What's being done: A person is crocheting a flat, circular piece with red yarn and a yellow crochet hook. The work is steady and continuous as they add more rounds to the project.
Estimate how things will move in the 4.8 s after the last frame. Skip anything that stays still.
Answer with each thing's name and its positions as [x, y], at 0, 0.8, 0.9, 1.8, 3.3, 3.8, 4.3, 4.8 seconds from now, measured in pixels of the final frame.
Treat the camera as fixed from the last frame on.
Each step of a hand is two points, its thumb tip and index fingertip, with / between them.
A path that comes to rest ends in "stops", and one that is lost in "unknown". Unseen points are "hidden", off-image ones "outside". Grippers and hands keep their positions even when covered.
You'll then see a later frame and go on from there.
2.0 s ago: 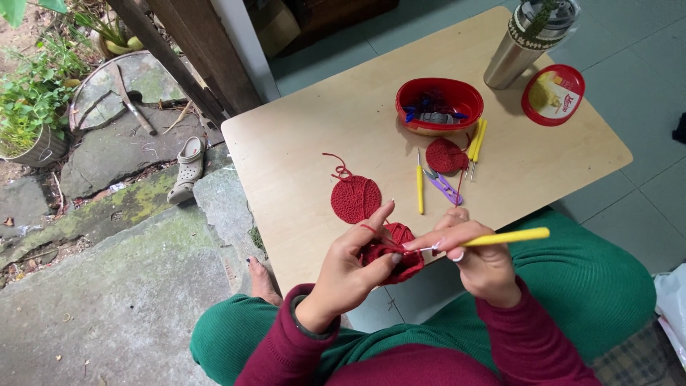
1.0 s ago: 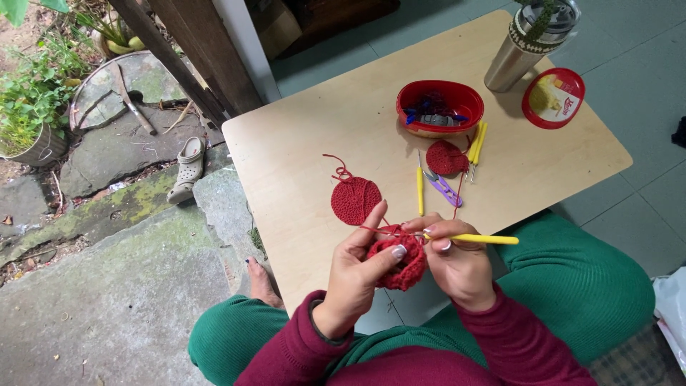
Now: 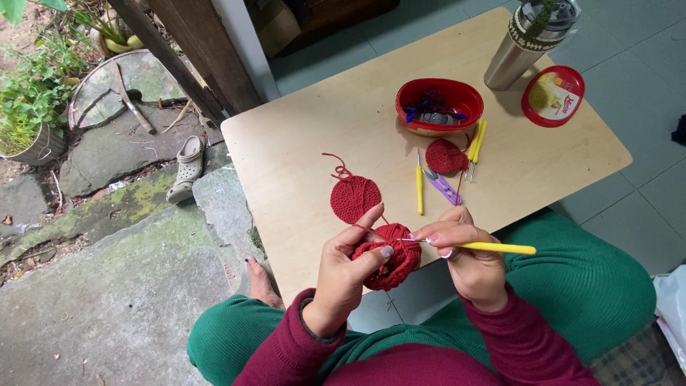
yellow crochet hook: [472, 246] [463, 238] [465, 241] [453, 279] [481, 271] [473, 222] [472, 257] [468, 291]
red cup-shaped crochet piece: [384, 267] [404, 271] [408, 272] [394, 259] [405, 272] [397, 260] [404, 269] [407, 271]
left hand: [390, 250]/[383, 212] [404, 257]/[399, 224] [407, 258]/[396, 214] [407, 254]/[386, 214] [403, 266]/[399, 207] [407, 256]/[402, 207] [419, 267]/[409, 212] [413, 261]/[406, 213]
right hand: [438, 246]/[433, 247] [444, 246]/[437, 238] [442, 249]/[435, 240] [424, 249]/[414, 252] [434, 270]/[426, 264] [460, 230]/[447, 231] [441, 255]/[428, 251] [442, 271]/[431, 273]

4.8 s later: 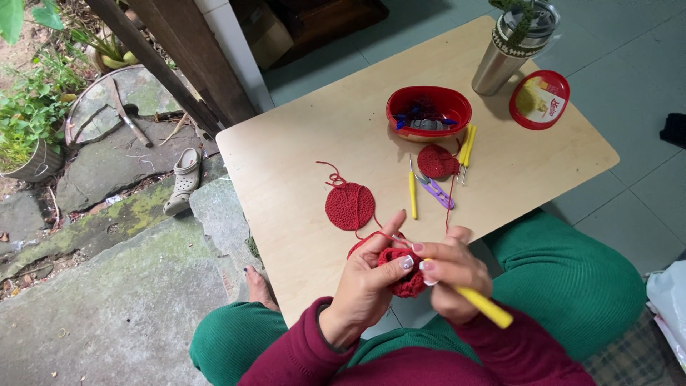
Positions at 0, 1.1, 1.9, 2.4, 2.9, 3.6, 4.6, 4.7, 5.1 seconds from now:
yellow crochet hook: [463, 291] [470, 250] [460, 246] [457, 306] [474, 250] [461, 228] [470, 257] [472, 255] [463, 234]
red cup-shaped crochet piece: [403, 272] [385, 270] [407, 276] [406, 286] [395, 270] [385, 287] [388, 281] stops
left hand: [409, 262]/[401, 216] [395, 259]/[384, 216] [408, 266]/[401, 225] [411, 263]/[403, 221] [394, 252]/[378, 205] [405, 278]/[410, 223] [397, 266]/[396, 216] [395, 265]/[394, 215] [401, 270]/[400, 219]
right hand: [438, 271]/[427, 274] [438, 251]/[437, 253] [438, 255]/[431, 246] [430, 289]/[421, 282] [445, 253]/[444, 249] [449, 240]/[435, 241] [448, 265]/[441, 263] [451, 261]/[443, 260] [450, 247]/[439, 246]

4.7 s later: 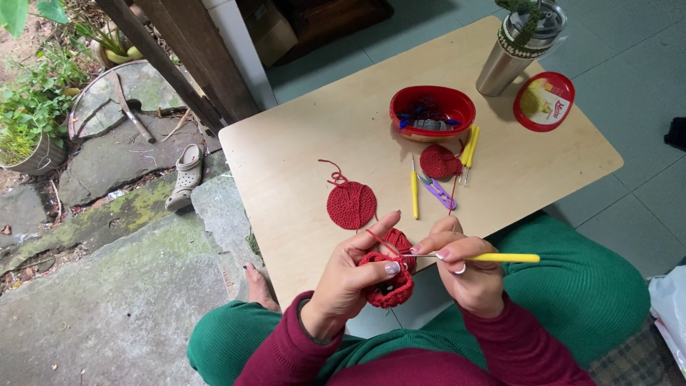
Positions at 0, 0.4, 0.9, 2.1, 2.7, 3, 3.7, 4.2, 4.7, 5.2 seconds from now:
yellow crochet hook: [474, 256] [464, 236] [477, 269] [451, 278] [475, 239] [464, 240] [461, 214] stops
red cup-shaped crochet piece: [387, 281] [389, 282] [393, 293] [399, 259] [402, 267] [388, 262] [398, 254] stops
left hand: [396, 266]/[395, 216] [402, 271]/[401, 219] [402, 280]/[411, 225] [397, 251]/[382, 206] [396, 256]/[370, 196] [382, 248]/[357, 190] [385, 243]/[385, 197] [376, 255]/[371, 202] [385, 260]/[364, 206] [380, 249]/[363, 201]
right hand: [452, 263]/[444, 262] [451, 249]/[440, 247] [443, 274]/[439, 273] [434, 244]/[419, 252] [458, 249]/[444, 247] [438, 244]/[426, 246] [439, 220]/[431, 221] stops

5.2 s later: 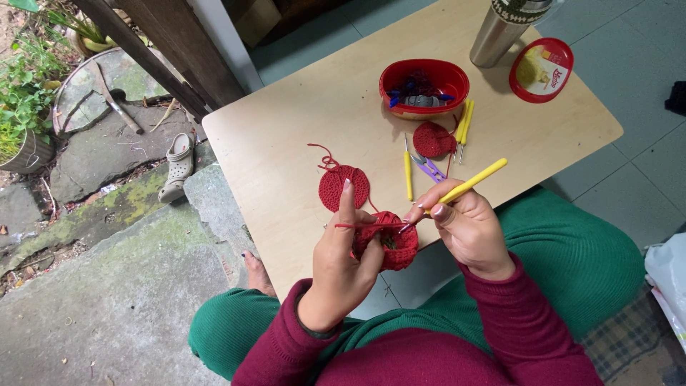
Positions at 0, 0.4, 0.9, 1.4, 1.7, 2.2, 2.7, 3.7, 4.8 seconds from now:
yellow crochet hook: [454, 193] [451, 196] [450, 198] [447, 198] [443, 196] [429, 201] [418, 201] [415, 219] [393, 267]
red cup-shaped crochet piece: [390, 244] [386, 241] [384, 239] [387, 239] [391, 243] [398, 261] [391, 261] [369, 247] [363, 253]
left hand: [372, 235]/[350, 186] [370, 230]/[334, 185] [365, 227]/[328, 181] [371, 228]/[329, 180] [373, 226]/[328, 173] [330, 250]/[334, 242] [378, 242]/[376, 216] [367, 245]/[351, 198] [365, 232]/[351, 195]
right hand: [435, 203]/[426, 205] [432, 202]/[419, 204] [432, 201]/[422, 200] [434, 201]/[422, 200] [429, 201]/[418, 202] [413, 210]/[405, 214] [403, 208]/[394, 212] [391, 217]/[385, 212] [372, 251]/[364, 250]

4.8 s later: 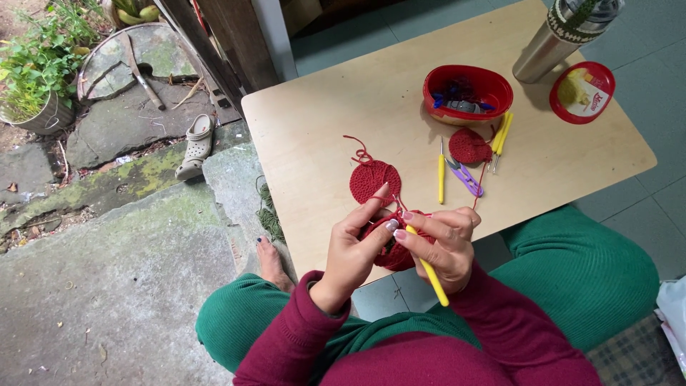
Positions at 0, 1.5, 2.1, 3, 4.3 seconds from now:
yellow crochet hook: [423, 261] [444, 222] [440, 207] [445, 205] [439, 206]
red cup-shaped crochet piece: [391, 244] [394, 243] [401, 238] [397, 239] [410, 255]
left hand: [396, 225]/[386, 186] [398, 230]/[382, 182] [395, 234]/[382, 179] [376, 225]/[342, 164] [394, 235]/[387, 187]
right hand: [404, 243]/[396, 241] [419, 222]/[423, 217] [425, 208]/[421, 204] [430, 203]/[425, 202] [425, 209]/[419, 208]

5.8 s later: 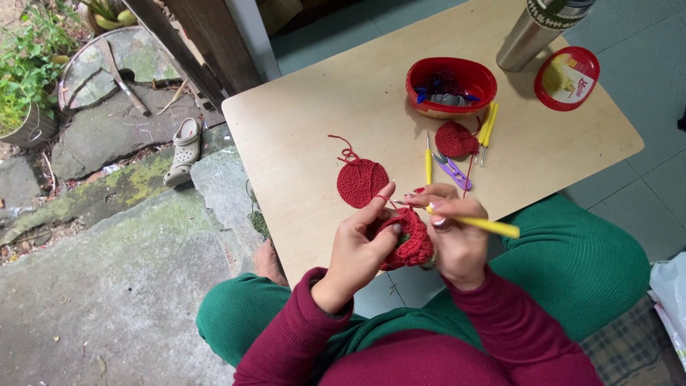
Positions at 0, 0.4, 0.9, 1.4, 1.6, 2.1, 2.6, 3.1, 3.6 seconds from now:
yellow crochet hook: [463, 219] [445, 197] [440, 195] [441, 198] [445, 201] [444, 204] [444, 215] [440, 219] [442, 210]
left hand: [396, 230]/[394, 188] [376, 219]/[388, 180] [397, 232]/[375, 171] [397, 234]/[372, 166] [390, 232]/[372, 170] [390, 230]/[376, 173] [395, 225]/[388, 208] [387, 220]/[384, 199] [379, 222]/[375, 167]
right hand: [437, 217]/[431, 214] [442, 198]/[434, 196] [434, 195]/[427, 195] [434, 200]/[426, 200] [429, 204]/[422, 205] [422, 209]/[416, 210] [409, 216]/[404, 212] [407, 213]/[404, 209] [412, 210]/[405, 206]

